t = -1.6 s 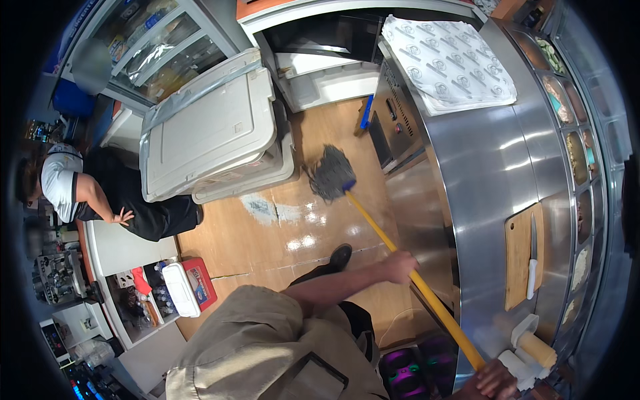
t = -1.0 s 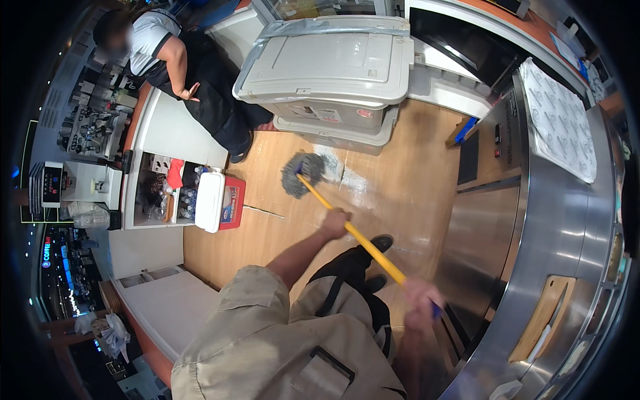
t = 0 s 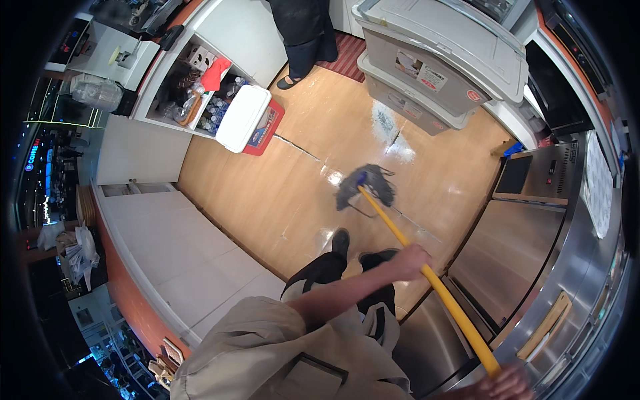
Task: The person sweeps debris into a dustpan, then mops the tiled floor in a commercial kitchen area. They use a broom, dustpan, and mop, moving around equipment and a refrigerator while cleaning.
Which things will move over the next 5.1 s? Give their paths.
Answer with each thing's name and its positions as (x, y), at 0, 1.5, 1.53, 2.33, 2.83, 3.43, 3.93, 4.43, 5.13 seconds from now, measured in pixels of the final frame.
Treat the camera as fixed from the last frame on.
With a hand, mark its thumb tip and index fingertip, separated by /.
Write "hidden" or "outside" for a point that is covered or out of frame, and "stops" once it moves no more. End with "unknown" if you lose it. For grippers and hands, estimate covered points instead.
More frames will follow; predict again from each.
string mop with yellow handle: (399, 235) (268, 254) (273, 256) (217, 240) (174, 186) (163, 202) (151, 182) (179, 240) (160, 209)
left hand: (419, 272)/(422, 269) (309, 246)/(304, 241) (315, 247)/(311, 243) (274, 233)/(271, 233) (209, 177)/(202, 176) (226, 188)/(226, 187) (187, 171)/(183, 176) (239, 223)/(242, 230) (187, 191)/(186, 198)
right hand: outside (348, 313)/(354, 320) (361, 325)/(368, 332) (243, 340)/(262, 340) (185, 214)/(186, 213) (65, 225)/(78, 222) (143, 208)/(146, 207) (79, 205)/(95, 203) (168, 231)/(171, 228)

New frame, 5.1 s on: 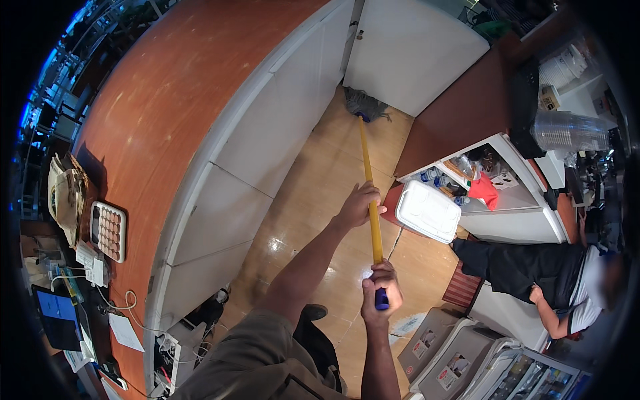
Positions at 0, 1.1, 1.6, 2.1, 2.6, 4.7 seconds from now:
string mop with yellow handle: (369, 178) (351, 174) (295, 301) (303, 217) (282, 312) (370, 287)
left hand: (383, 209)/(373, 204) (373, 197)/(366, 196) (312, 297)/(305, 304) (342, 205)/(334, 213) (297, 311)/(285, 316) (382, 316)/(379, 314)
right hand: (364, 276)/(371, 286) (450, 363)/(435, 366) (452, 335)/(465, 329) unknown

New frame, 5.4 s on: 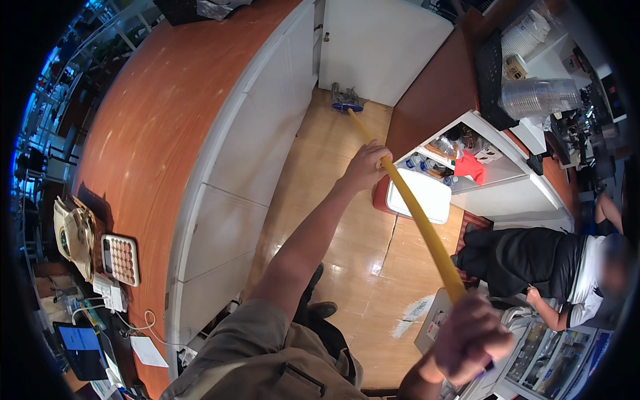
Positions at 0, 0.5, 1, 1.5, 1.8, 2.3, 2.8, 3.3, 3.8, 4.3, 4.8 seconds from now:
string mop with yellow handle: (385, 162) (315, 309) (316, 311) (392, 201) (403, 245) (366, 334) (375, 376) (377, 382) (360, 397) outside (446, 355)
left hand: (393, 170)/(385, 163) (360, 314)/(348, 318) (326, 289)/(317, 297) (377, 190)/(368, 186) (380, 228)/(374, 224) (368, 336)/(361, 330) (379, 397)/(379, 392) (386, 397)/(384, 395) (350, 356)/(345, 351) outside (413, 351)/(412, 347)

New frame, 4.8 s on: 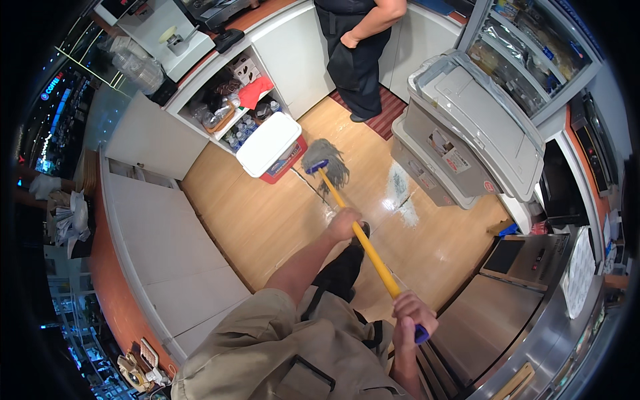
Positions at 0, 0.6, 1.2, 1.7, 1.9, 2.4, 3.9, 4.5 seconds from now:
string mop with yellow handle: (341, 203) (460, 218) (385, 128) (462, 197) (415, 148) (437, 143) (415, 151) (401, 137)
left hand: (365, 228)/(359, 227) (467, 264)/(467, 263) (389, 168)/(386, 165) (467, 235)/(467, 233) (419, 190)/(417, 188) (439, 188)/(438, 184) (420, 195)/(421, 192) (416, 181)/(417, 180)
right hand: (412, 322)/(410, 328) (586, 314)/(576, 322) (476, 189)/(475, 200) (590, 274)/(582, 275) (532, 215)/(527, 226) (562, 210)/(554, 213) (538, 222)/(528, 228) (552, 163)/(540, 175)

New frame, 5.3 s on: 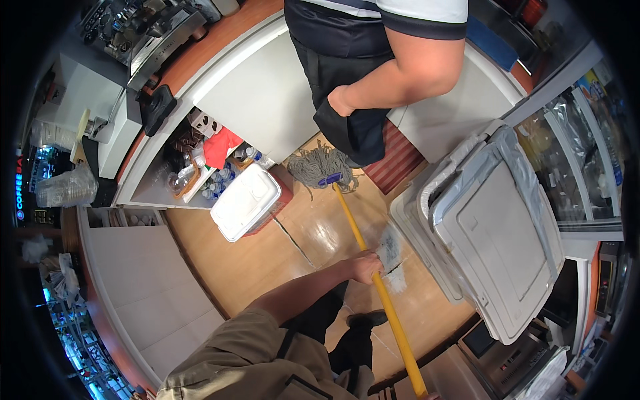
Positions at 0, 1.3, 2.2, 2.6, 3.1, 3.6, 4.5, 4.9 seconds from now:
string mop with yellow handle: (362, 246) (390, 272) (350, 211) (406, 296) (330, 219) (427, 332) (444, 374) (466, 394)
left hand: (372, 276)/(372, 271) (392, 298)/(394, 293) (350, 232)/(349, 228) (404, 319)/(408, 317) (340, 241)/(338, 236) (421, 354)/(425, 351) (423, 374)/(424, 370) (440, 396)/(442, 395)
right hand: outside outside (408, 362)/(400, 363) outside (409, 369)/(406, 370) unknown

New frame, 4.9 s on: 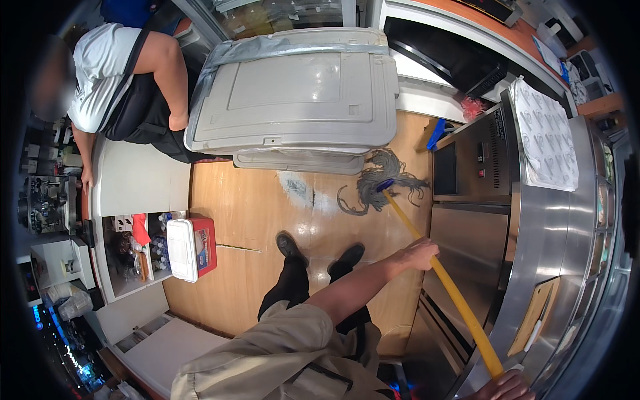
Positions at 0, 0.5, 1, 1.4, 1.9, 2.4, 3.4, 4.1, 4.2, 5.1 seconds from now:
string mop with yellow handle: (416, 234) (290, 242) (393, 269) (430, 227) (434, 275) (445, 238) (433, 203) (411, 382) (415, 379) outside
left hand: (428, 262)/(431, 259) (288, 241)/(284, 236) (398, 291)/(391, 288) (415, 258)/(413, 252) (413, 302)/(417, 297) (417, 268)/(419, 266) (397, 230)/(397, 225) (376, 391)/(379, 391) (379, 386)/(382, 386) (368, 396)/(374, 394)
right hand: outside (369, 303)/(374, 308) outside/(514, 399) (463, 398)/(454, 396) outside outside (429, 367)/(417, 366) outside outside outside

